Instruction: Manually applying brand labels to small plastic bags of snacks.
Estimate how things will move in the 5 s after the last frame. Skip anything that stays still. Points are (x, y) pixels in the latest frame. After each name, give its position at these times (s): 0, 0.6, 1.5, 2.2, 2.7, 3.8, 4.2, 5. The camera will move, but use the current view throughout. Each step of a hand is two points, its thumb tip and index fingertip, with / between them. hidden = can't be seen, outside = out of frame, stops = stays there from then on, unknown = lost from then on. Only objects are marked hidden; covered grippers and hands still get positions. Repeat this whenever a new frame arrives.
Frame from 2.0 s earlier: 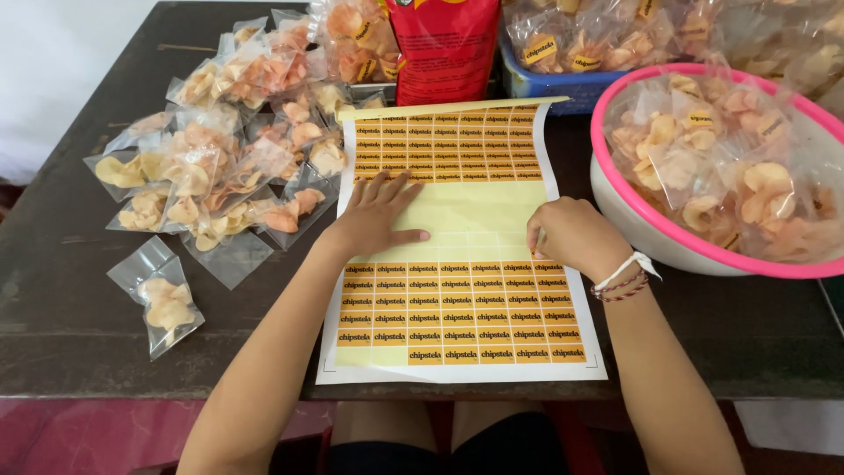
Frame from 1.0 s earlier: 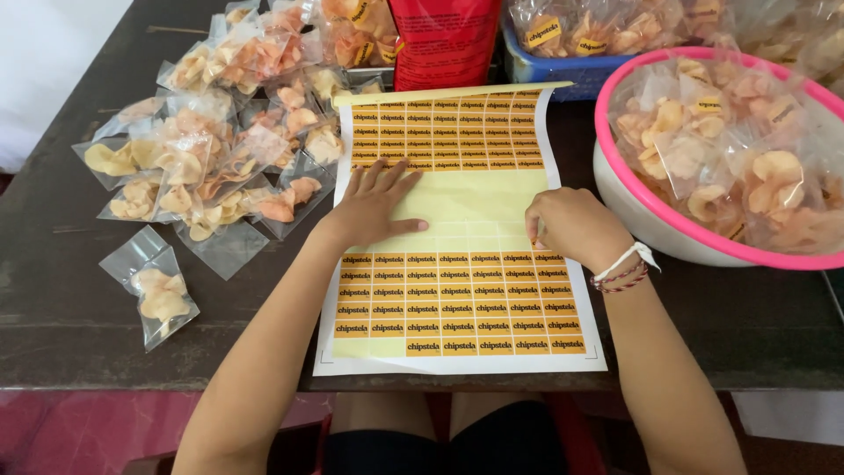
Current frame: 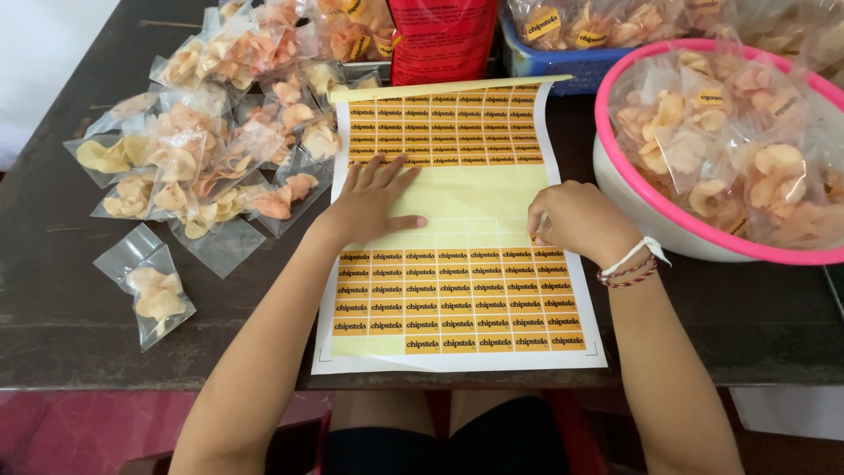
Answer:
orange chipstela label: (545, 241) (542, 239) (547, 228) (543, 221) (508, 195) (466, 192) (468, 180) (477, 185)
small clear bag of pink chips: (283, 195) (283, 195) (283, 195) (283, 195) (283, 195) (283, 195) (283, 195) (359, 156)
left hand: (428, 221)/(416, 172) (427, 222)/(416, 172) (428, 220)/(417, 172) (427, 221)/(415, 171) (428, 222)/(417, 174) (461, 196)/(465, 188) (371, 156)/(359, 127) (359, 120)/(376, 110)
right hand: (541, 242)/(537, 238) (541, 242)/(537, 233) (546, 221)/(545, 225) (551, 224)/(534, 217) (519, 197)/(503, 179) (456, 204)/(459, 183) (472, 186)/(477, 176) (480, 182)/(477, 171)

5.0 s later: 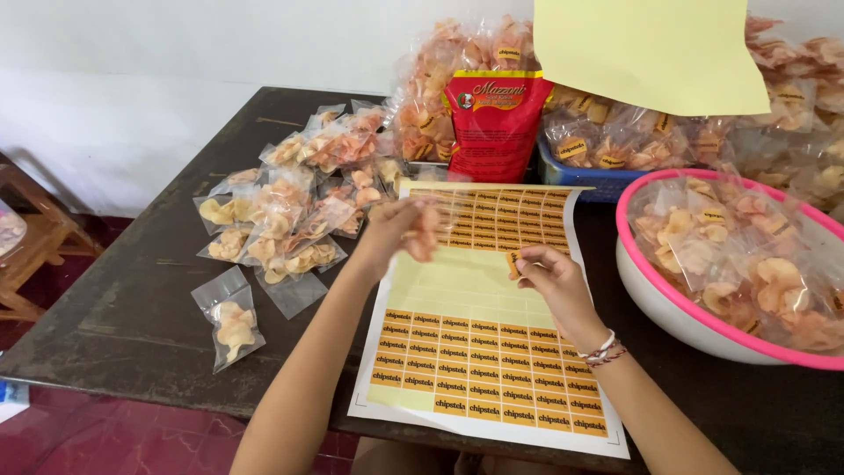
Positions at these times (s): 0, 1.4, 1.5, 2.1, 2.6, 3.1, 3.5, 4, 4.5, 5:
orange chipstela label: (514, 265) (501, 274) (501, 275) (501, 274) (498, 270) (505, 263) (506, 262) (501, 262) stops
small clear bag of pink chips: (422, 231) (497, 273) (497, 273) (498, 272) (498, 270) (498, 262) stops
left hand: (425, 205)/(438, 198) (494, 260)/(507, 249) (493, 260)/(505, 251) (495, 259)/(509, 249) (501, 269)/(509, 248) (497, 260)/(505, 240) (494, 260)/(501, 238) (493, 256)/(504, 236) (500, 269)/(501, 239) (497, 271)/(499, 241)
right hand: (517, 264)/(515, 255) (508, 273)/(504, 263) (508, 273)/(504, 264) (511, 272)/(506, 263) (506, 275)/(504, 265) (529, 253)/(541, 241) (501, 269)/(516, 258) (513, 263)/(515, 255) stops

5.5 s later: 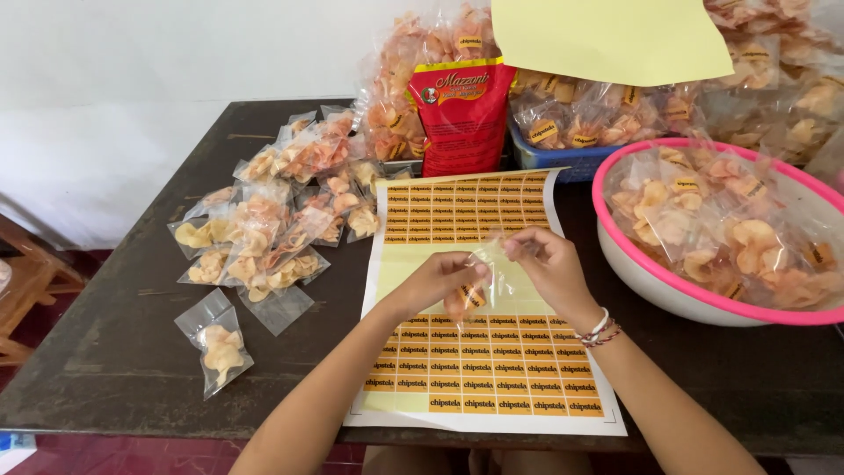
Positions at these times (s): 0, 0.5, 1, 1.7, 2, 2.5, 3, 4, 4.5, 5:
orange chipstela label: (473, 296) (450, 317) (462, 280) (462, 273) (465, 275) (480, 260) (480, 257) (443, 236) (467, 246) (479, 252)
small clear bag of pink chips: (470, 290) (448, 317) (459, 279) (458, 273) (461, 275) (475, 264) (475, 261) (435, 239) (461, 250) (476, 257)
small clear plastic strip: (491, 249) (521, 225) (502, 252) (487, 246) (485, 252) hidden hidden hidden (590, 285) (590, 285)
left hand: (485, 270)/(493, 278) (476, 293)/(484, 301) (465, 255)/(482, 243) (466, 248)/(477, 240) (464, 243)/(480, 238) (481, 265)/(489, 241) (471, 251)/(482, 232) (429, 230)/(441, 216) (459, 247)/(471, 227) (461, 250)/(474, 237)
right hand: (503, 242)/(503, 244) (532, 221)/(532, 224) (516, 243)/(507, 232) (507, 238)/(494, 242) (497, 251)/(495, 251) (507, 238)/(505, 240) (495, 251)/(498, 256) (539, 258)/(554, 263) (495, 264)/(495, 229) (493, 250)/(488, 254)

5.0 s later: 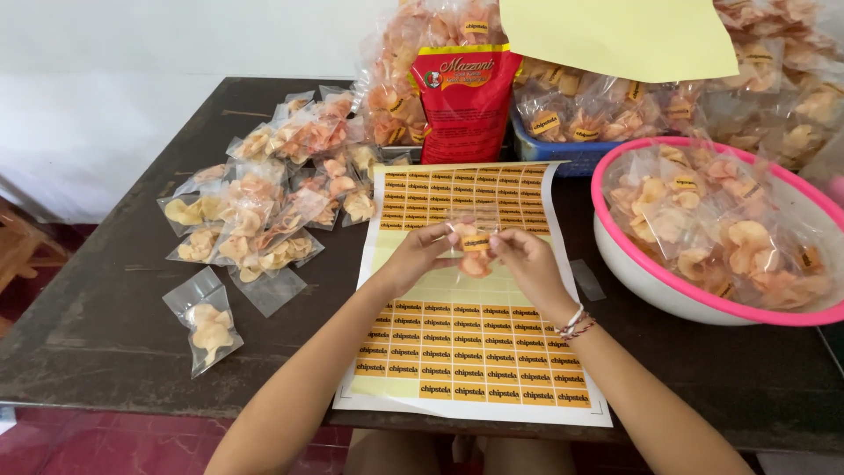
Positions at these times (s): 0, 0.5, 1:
orange chipstela label: (476, 241) (540, 193) (699, 162)
small clear bag of pink chips: (473, 247) (534, 193) (707, 165)
left hand: (459, 239)/(472, 227) (413, 227)/(424, 213) (422, 238)/(430, 226)
right hand: (490, 240)/(485, 244) (550, 207)/(551, 211) (666, 181)/(676, 145)

